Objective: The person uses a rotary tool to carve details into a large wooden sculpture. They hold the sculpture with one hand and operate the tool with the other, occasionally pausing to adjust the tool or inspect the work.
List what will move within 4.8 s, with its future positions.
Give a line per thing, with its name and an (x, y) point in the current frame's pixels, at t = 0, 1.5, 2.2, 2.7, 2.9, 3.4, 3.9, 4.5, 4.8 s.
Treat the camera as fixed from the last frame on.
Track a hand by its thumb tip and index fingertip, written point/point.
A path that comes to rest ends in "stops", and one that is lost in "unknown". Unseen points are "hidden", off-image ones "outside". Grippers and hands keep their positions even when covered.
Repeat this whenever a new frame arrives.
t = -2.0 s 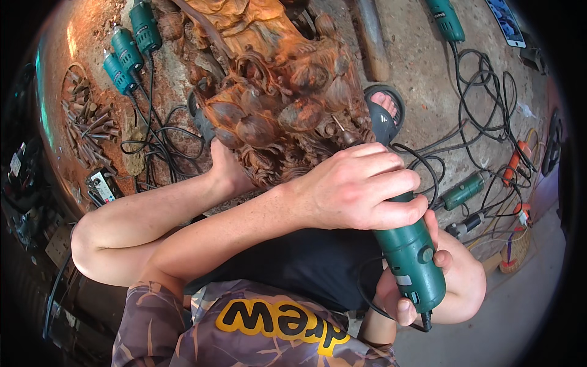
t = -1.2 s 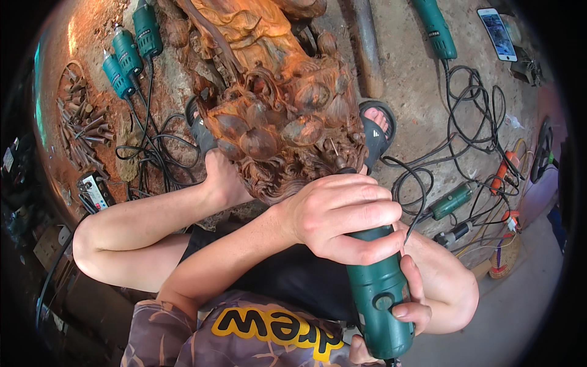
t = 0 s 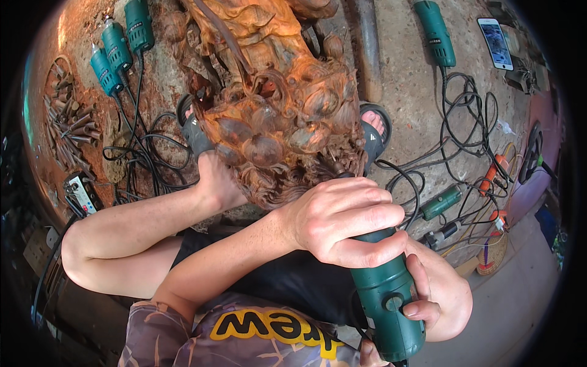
green rotary carving tool: (378, 272) (348, 284) (355, 275) (353, 279) (349, 280) (333, 295) (330, 284) (347, 280) (352, 275)
left hand: (388, 242)/(397, 237) (368, 260)/(380, 257) (376, 249)/(385, 239) (373, 254)/(381, 243) (362, 254)/(373, 243) (352, 245)/(357, 261) (344, 238)/(358, 243) (359, 257)/(366, 251) (367, 253)/(377, 246)
right hand: (393, 319)/(380, 236) (359, 333)/(352, 243) (365, 328)/(349, 244) (360, 333)/(347, 255) (343, 327)/(354, 260) (304, 324)/(329, 323) (304, 320)/(325, 312) (329, 327)/(360, 303) (359, 322)/(366, 238)

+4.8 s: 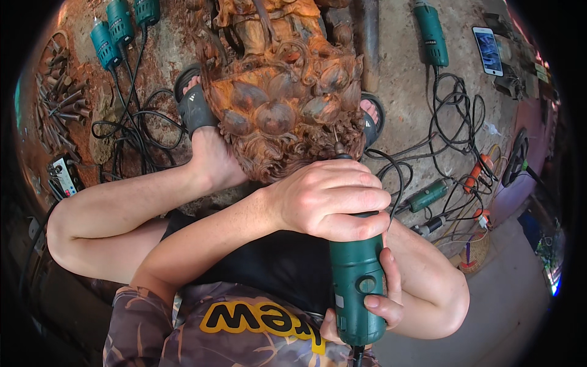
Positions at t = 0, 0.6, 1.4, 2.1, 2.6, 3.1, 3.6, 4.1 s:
right hand: (365, 300)/(366, 215) (378, 295)/(362, 227) (387, 298)/(369, 232) (387, 303)/(369, 238) (386, 299)/(367, 237) (385, 296)/(364, 234) (377, 285)/(356, 212) (377, 295)/(352, 218)

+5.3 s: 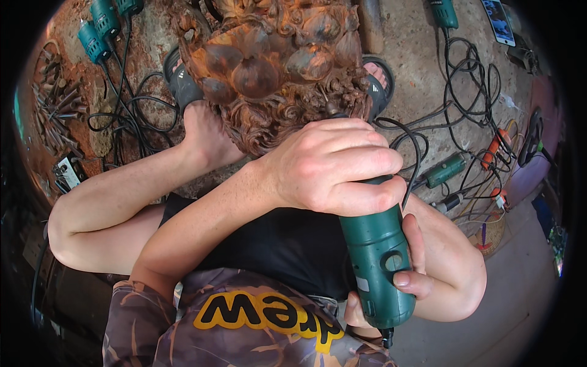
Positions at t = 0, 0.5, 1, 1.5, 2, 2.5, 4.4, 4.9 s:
green rotary carving tool: (370, 230) (370, 229) (360, 231) (346, 249) (357, 265) (363, 262) (375, 234) (378, 222)
left hand: (378, 197)/(394, 182) (379, 192)/(388, 185) (358, 194)/(377, 181) (350, 202)/(372, 201) (353, 213)/(377, 214) (360, 208)/(384, 206) (375, 201)/(397, 186) (379, 194)/(401, 178)
right hand: (396, 275)/(369, 198) (391, 274)/(363, 205) (376, 278)/(356, 221) (319, 286)/(362, 273) (326, 301)/(376, 289) (329, 292)/(392, 269) (399, 284)/(378, 195) (407, 270)/(372, 181)

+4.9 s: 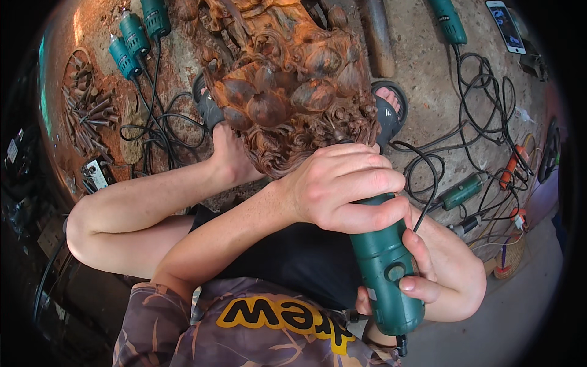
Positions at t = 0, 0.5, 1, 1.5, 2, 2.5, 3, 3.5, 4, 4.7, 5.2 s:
green rotary carving tool: (376, 241) (378, 241) (378, 239) (378, 240) (381, 240) (376, 240) (404, 270) (384, 298) (392, 254) (410, 246) (408, 249)
left hand: (383, 215)/(401, 201) (380, 214)/(399, 198) (378, 212)/(398, 197) (382, 210)/(392, 201) (386, 209)/(393, 200) (378, 214)/(397, 201) (402, 246)/(425, 241) (389, 266)/(408, 267) (399, 224)/(422, 217) (402, 213)/(425, 201) (404, 217)/(425, 206)
right hand: (396, 286)/(372, 203) (401, 281)/(371, 214) (389, 287)/(371, 208) (401, 279)/(369, 208) (403, 270)/(375, 201) (404, 280)/(379, 202) (380, 323)/(426, 267) (335, 339)/(401, 329) (385, 314)/(428, 272) (392, 320)/(440, 288) (390, 312)/(430, 288)

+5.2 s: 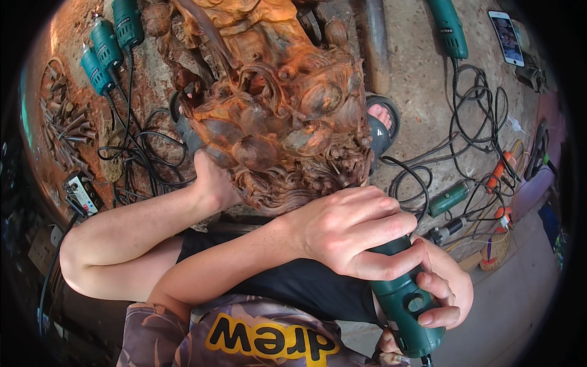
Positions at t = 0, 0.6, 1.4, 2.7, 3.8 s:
green rotary carving tool: (396, 279) (377, 280) (358, 283) (363, 278) (365, 274)
left hand: (393, 249)/(415, 244) (372, 236)/(403, 241) (354, 236)/(381, 243) (356, 229)/(380, 229) (362, 230)/(384, 228)
right hand: (378, 328)/(415, 315) (357, 319)/(386, 306) (336, 318)/(367, 313) (330, 315)/(387, 293) (336, 306)/(386, 285)

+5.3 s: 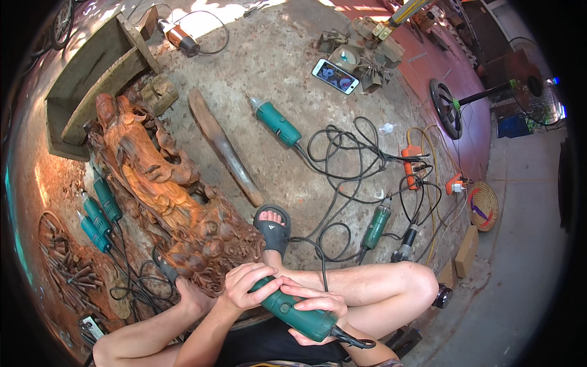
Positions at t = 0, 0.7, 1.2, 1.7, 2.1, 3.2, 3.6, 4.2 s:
green rotary carving tool: (289, 306) (303, 302) (308, 297) (307, 295) (308, 297) (311, 296) (310, 298) (321, 299)
left hand: (277, 284)/(282, 278) (296, 290)/(299, 278) (294, 281)/(293, 270) (294, 281)/(292, 267) (294, 279)/(291, 269) (293, 279)/(293, 269) (294, 281)/(290, 272) (293, 276)/(285, 270)
right hand: (286, 332)/(294, 305) (319, 332)/(341, 301) (324, 332)/(345, 296) (320, 339)/(340, 297) (320, 337)/(346, 303) (335, 335)/(364, 310) (327, 336)/(360, 311) (351, 327)/(388, 304)

